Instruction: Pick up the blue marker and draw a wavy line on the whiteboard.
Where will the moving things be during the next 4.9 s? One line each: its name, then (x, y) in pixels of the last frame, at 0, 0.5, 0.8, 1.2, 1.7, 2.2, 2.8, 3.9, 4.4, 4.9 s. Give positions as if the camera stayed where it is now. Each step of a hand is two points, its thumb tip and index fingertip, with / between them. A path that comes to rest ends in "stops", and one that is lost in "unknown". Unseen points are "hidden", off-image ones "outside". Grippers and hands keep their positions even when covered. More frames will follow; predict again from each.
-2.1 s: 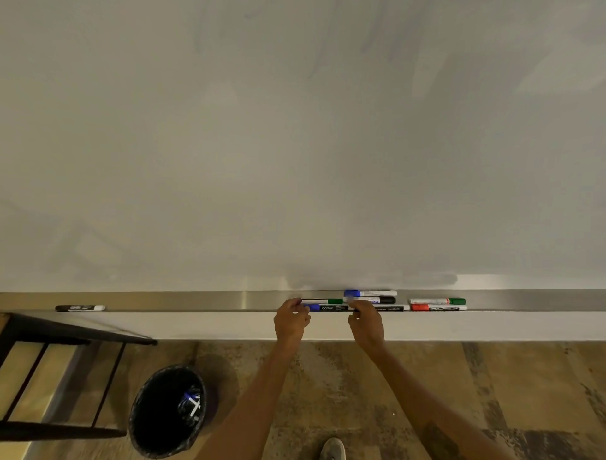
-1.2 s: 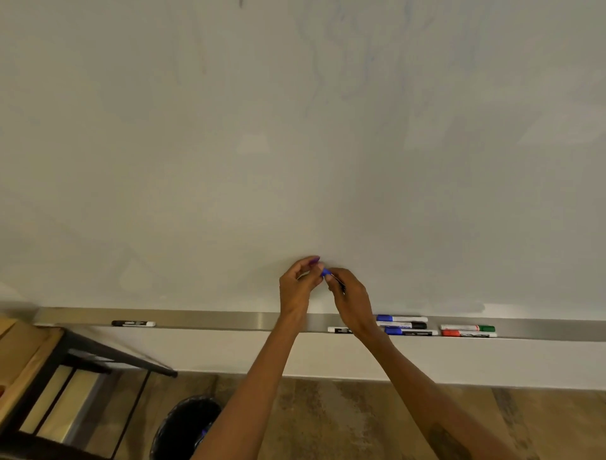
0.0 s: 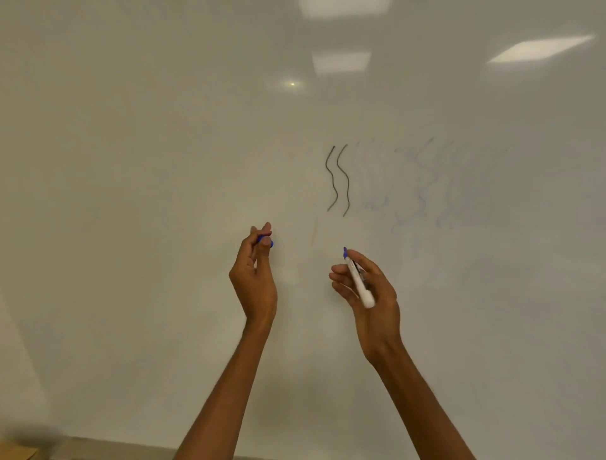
blue whiteboard marker: (358, 280) (359, 269) (337, 263) (334, 254) (333, 308) (352, 256) (341, 311) (275, 318) (258, 335) (220, 382)
blue marker cap: (264, 240) (262, 231) (268, 233) (272, 235) (274, 235) (275, 237) (279, 236) (247, 308) (234, 328) (196, 377)
left hand: (265, 241)/(265, 229) (262, 233)/(256, 220) (272, 236)/(257, 216) (275, 237)/(261, 217) (279, 235)/(266, 219) (281, 238)/(269, 223) (281, 240)/(281, 231) (237, 308)/(240, 300) (226, 324)/(229, 316) (185, 375)/(187, 372)
right hand: (361, 272)/(347, 258) (354, 261)/(347, 248) (335, 260)/(338, 246) (328, 252)/(337, 239) (330, 307)/(333, 294) (348, 255)/(352, 240) (336, 311)/(334, 298) (278, 318)/(269, 313) (258, 336)/(253, 332) (241, 389)/(238, 388)

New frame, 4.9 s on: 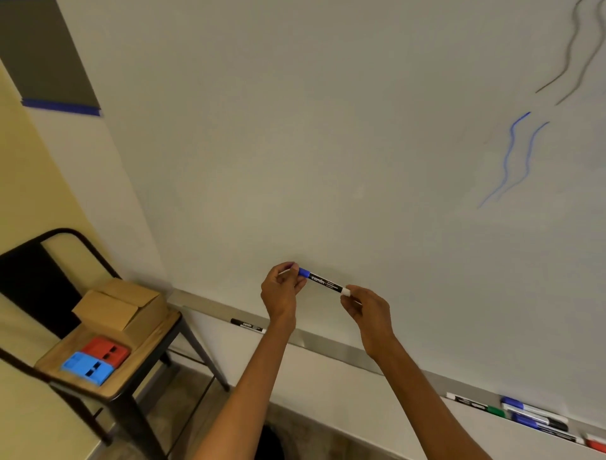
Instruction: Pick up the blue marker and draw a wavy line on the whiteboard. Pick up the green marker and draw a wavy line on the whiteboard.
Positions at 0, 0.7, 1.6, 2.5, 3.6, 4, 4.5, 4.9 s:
blue whiteboard marker: (325, 283) (258, 317) (251, 322) (254, 327) stops
green whiteboard marker: (475, 404) (475, 404) (475, 404) (475, 404) (489, 404) (506, 393) (559, 316) (570, 286)
blue marker cap: (304, 273) (240, 313) (235, 316) (240, 322) stops
green marker cap: (495, 412) (495, 412) (495, 412) (495, 412) (507, 405) (524, 383) (550, 304) (558, 275)
left hand: (294, 270)/(293, 268) (233, 323)/(235, 317) (232, 328)/(229, 320) (394, 364)/(395, 363) (462, 399)/(466, 406) (481, 404)/(483, 405) (565, 303)/(571, 296) (572, 268)/(579, 267)
right hand: (348, 293)/(343, 291) (280, 323)/(276, 319) (262, 336)/(266, 327) (434, 382)/(430, 367) (513, 406)/(512, 401) (528, 376)/(529, 371) (546, 316)/(535, 314) (567, 284)/(552, 273)

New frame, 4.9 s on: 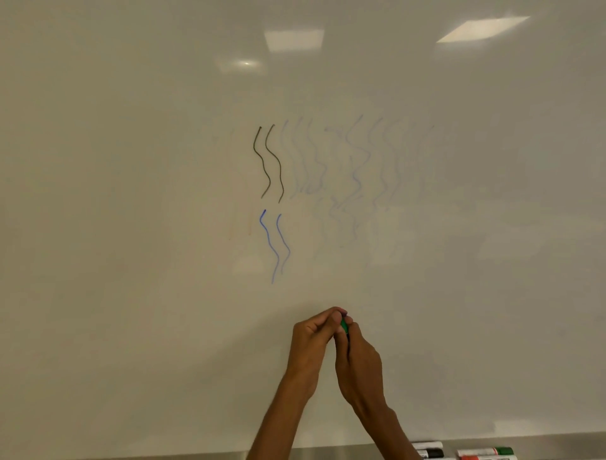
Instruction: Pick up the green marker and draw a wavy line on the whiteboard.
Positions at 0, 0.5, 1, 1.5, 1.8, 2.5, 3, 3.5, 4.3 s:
green whiteboard marker: (346, 331) (329, 337) (317, 339) (322, 344) (327, 349) (363, 312) (320, 264) (311, 155) (290, 54)
green marker cap: (343, 322) (327, 331) (316, 335) (307, 319) (288, 302) (237, 263) (232, 232) (235, 145) (219, 71)
left hand: (339, 317)/(345, 314) (320, 323)/(327, 320) (311, 325)/(316, 321) (301, 309)/(310, 309) (283, 292)/(290, 289) (236, 267)/(232, 248) (230, 234)/(222, 212) (233, 144)/(223, 113) (216, 71)/(205, 43)
right hand: (339, 332)/(335, 322) (321, 339)/(318, 346) (310, 345)/(302, 348) (309, 338)/(313, 362) (315, 344)/(317, 347) (347, 311)/(337, 291) (305, 258)/(302, 244) (299, 145)/(302, 128) (273, 45)/(285, 25)

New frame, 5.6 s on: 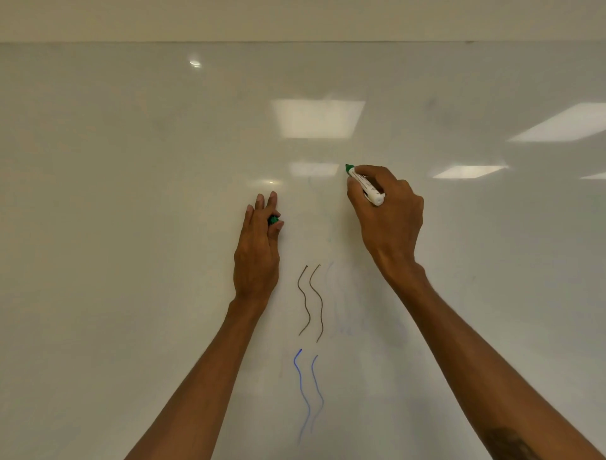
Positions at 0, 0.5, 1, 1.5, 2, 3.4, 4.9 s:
green whiteboard marker: (365, 185) (353, 171) (359, 247) (373, 175) (373, 256) (307, 185) (301, 391)
green marker cap: (274, 219) (275, 216) (272, 216) (275, 217) (273, 216) (274, 216) (247, 359)
left hand: (275, 222)/(268, 197) (276, 218)/(267, 194) (274, 218)/(266, 195) (274, 220)/(269, 197) (273, 218)/(269, 197) (275, 218)/(268, 195) (235, 359)/(239, 345)
right hand: (356, 177)/(356, 171) (345, 166)/(341, 165) (351, 242)/(351, 240) (362, 172)/(358, 167) (361, 250)/(361, 244) (296, 187)/(301, 174) (300, 379)/(291, 369)

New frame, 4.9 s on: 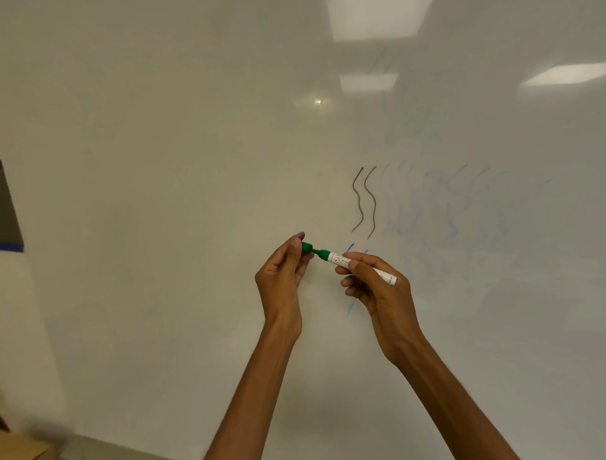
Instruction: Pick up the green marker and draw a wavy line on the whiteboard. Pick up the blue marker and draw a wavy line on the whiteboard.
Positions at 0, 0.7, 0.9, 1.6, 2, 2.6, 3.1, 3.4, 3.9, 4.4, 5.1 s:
green whiteboard marker: (355, 267) (319, 313) (287, 329) (181, 457) outside outside hidden hidden hidden hidden hidden
green marker cap: (307, 248) (291, 300) (262, 315) (158, 459) outside hidden hidden hidden hidden hidden hidden
left hand: (297, 246)/(300, 237) (279, 294)/(283, 286) (251, 311)/(255, 303) (147, 459)/outside outside outside outside outside outside outside outside
right hand: (353, 264)/(345, 256) (321, 311)/(314, 306) (298, 329)/(293, 325) (221, 456)/(218, 454) outside outside outside outside outside outside outside

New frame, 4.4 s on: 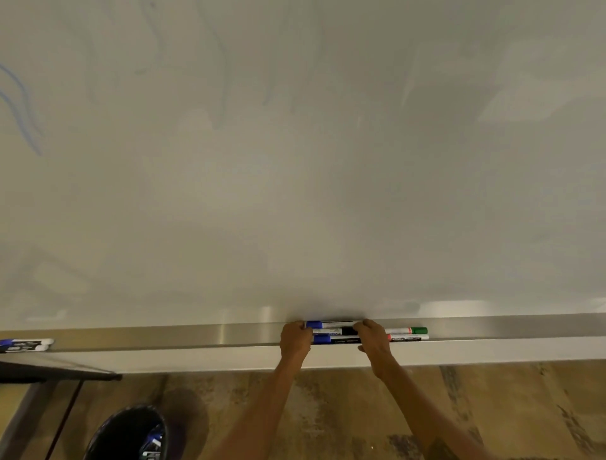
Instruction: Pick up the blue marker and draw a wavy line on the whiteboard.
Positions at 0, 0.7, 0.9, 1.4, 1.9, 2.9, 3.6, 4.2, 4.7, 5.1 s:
blue whiteboard marker: (333, 324) (334, 314) (332, 309) (331, 293) (317, 263) (506, 72) outside outside outside outside
blue marker cap: (313, 324) (316, 313) (312, 309) (318, 293) (307, 268) outside outside outside outside outside
left hand: (307, 332)/(313, 335) (306, 314)/(310, 315) (305, 308)/(300, 310) (303, 291)/(303, 283) (284, 269)/(297, 263) outside outside unknown
right hand: (357, 327)/(353, 332) (362, 317)/(361, 315) (359, 315)/(360, 313) (311, 313)/(320, 297) (275, 307)/(296, 288) outside unknown

